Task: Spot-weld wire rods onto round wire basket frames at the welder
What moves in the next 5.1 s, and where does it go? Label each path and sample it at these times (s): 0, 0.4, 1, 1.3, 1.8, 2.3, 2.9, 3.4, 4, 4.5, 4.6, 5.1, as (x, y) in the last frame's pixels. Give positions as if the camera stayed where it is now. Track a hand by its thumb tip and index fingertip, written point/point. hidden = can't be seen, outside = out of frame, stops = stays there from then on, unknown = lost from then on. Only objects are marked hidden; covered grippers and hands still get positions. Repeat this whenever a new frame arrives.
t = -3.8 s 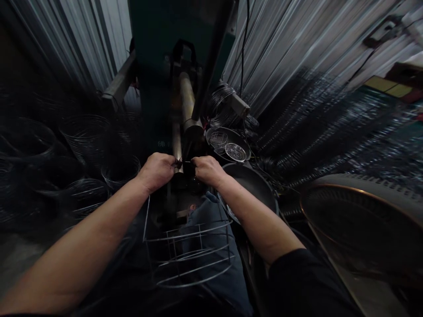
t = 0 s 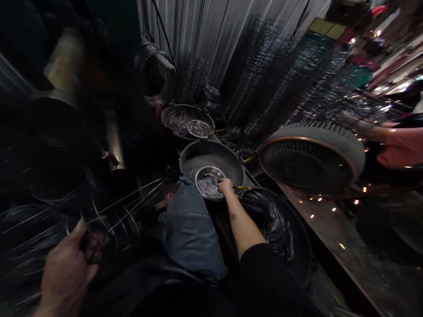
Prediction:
round wire basket with loop handle: hidden hidden (80, 222) (80, 216) (73, 197) (69, 192) (66, 196) (61, 189) (60, 193) (65, 197) (67, 198) (80, 259)
small wire hook piece: hidden hidden (120, 193) (112, 192) (104, 173) (102, 166) (101, 166) (108, 158) (108, 161) (108, 165) hidden hidden
right hand: (215, 182)/(216, 180) (195, 196)/(195, 194) (120, 197)/(125, 196) (109, 197)/(120, 197) (102, 176)/(112, 177) (99, 167)/(110, 170) (98, 167)/(110, 170) (107, 154)/(114, 159) (113, 157)/(115, 159) (118, 163)/(120, 165) (103, 189)/(107, 182) (85, 232)/(93, 230)

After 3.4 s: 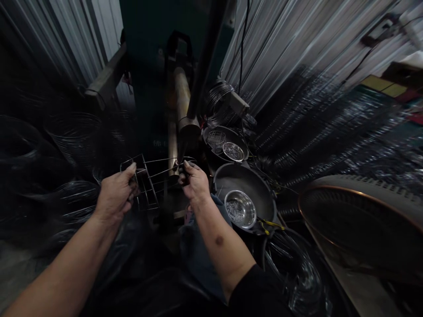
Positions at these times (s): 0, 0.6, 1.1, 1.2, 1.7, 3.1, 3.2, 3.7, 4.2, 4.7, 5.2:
round wire basket with loop handle: (149, 180) (147, 183) (149, 187) (150, 188) (154, 245) (155, 217) (152, 218) (150, 216) (146, 201) (145, 188) (146, 187)
small wire hook piece: hidden hidden hidden hidden hidden hidden hidden (188, 202) (179, 187) (177, 170) (178, 169)
left hand: (139, 164)/(134, 180) (138, 166)/(132, 183) (139, 172)/(135, 188) (139, 173)/(139, 186) (130, 284)/(143, 238) (143, 221)/(140, 219) (139, 222)/(136, 221) (137, 222)/(135, 218) (135, 208)/(135, 204) (136, 185)/(135, 186) (137, 181)/(136, 183)
right hand: (183, 160)/(186, 165) (184, 163)/(186, 165) (188, 169)/(188, 171) (176, 188)/(176, 183) (162, 222)/(164, 222) unknown

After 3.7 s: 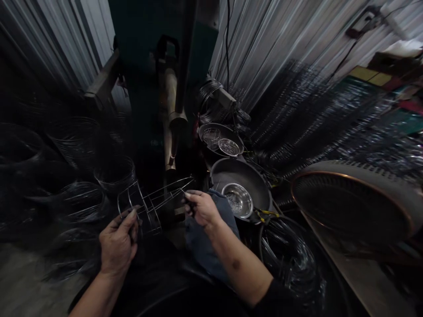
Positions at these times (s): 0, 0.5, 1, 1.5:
round wire basket with loop handle: (149, 204) (145, 191) (143, 179) (144, 178)
small wire hook piece: (183, 191) (174, 177) (172, 162) (173, 161)
left hand: (138, 209)/(136, 206) (135, 198)/(135, 195) (135, 177)/(135, 179) (136, 173)/(135, 176)
right hand: (186, 194)/(186, 194) (174, 180)/(176, 182) (172, 164)/(176, 167) (174, 164)/(175, 168)

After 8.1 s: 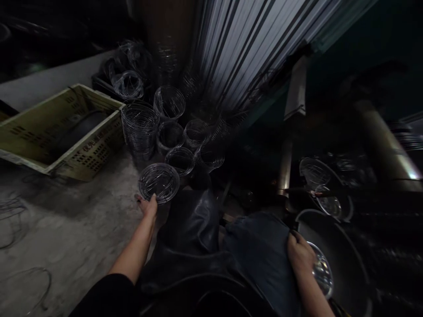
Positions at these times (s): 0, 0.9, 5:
round wire basket frame: (159, 182) (198, 175) hidden
left hand: (155, 193)/(146, 191) (201, 181)/(186, 160) unknown
right hand: (291, 236)/(291, 232) (276, 249)/(281, 233) outside

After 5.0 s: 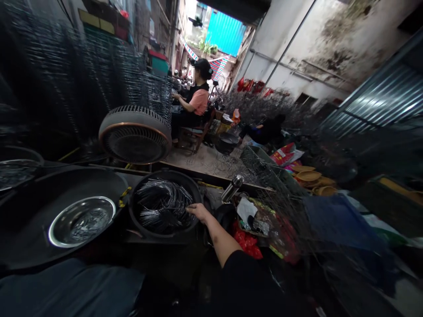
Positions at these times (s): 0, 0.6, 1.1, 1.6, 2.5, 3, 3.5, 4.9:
right hand: (182, 207)/(185, 209) (121, 198)/(130, 189) unknown

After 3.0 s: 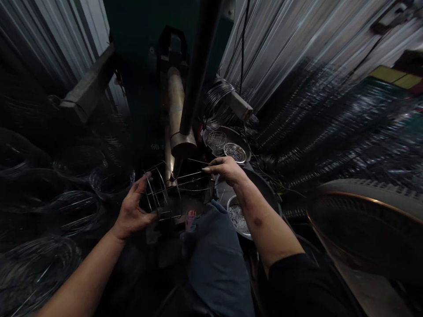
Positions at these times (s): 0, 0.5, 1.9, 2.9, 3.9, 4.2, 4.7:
round wire basket frame: (162, 192) (165, 192) (160, 191) (162, 187) (165, 189) (164, 194) (152, 245)
U-shaped wire rod: (192, 170) (193, 169) (189, 176) (189, 171) (189, 168) (193, 175) (187, 212)
left hand: (161, 206)/(148, 174) (162, 203)/(150, 173) (159, 204)/(145, 172) (160, 200)/(147, 168) (165, 199)/(152, 168) (163, 216)/(149, 179) (137, 250)/(132, 235)
right hand: (203, 170)/(208, 169) (202, 169)/(207, 169) (200, 179)/(202, 179) (197, 173)/(200, 174) (196, 169)/(200, 170) (206, 176)/(207, 171) (161, 272)/(164, 259)

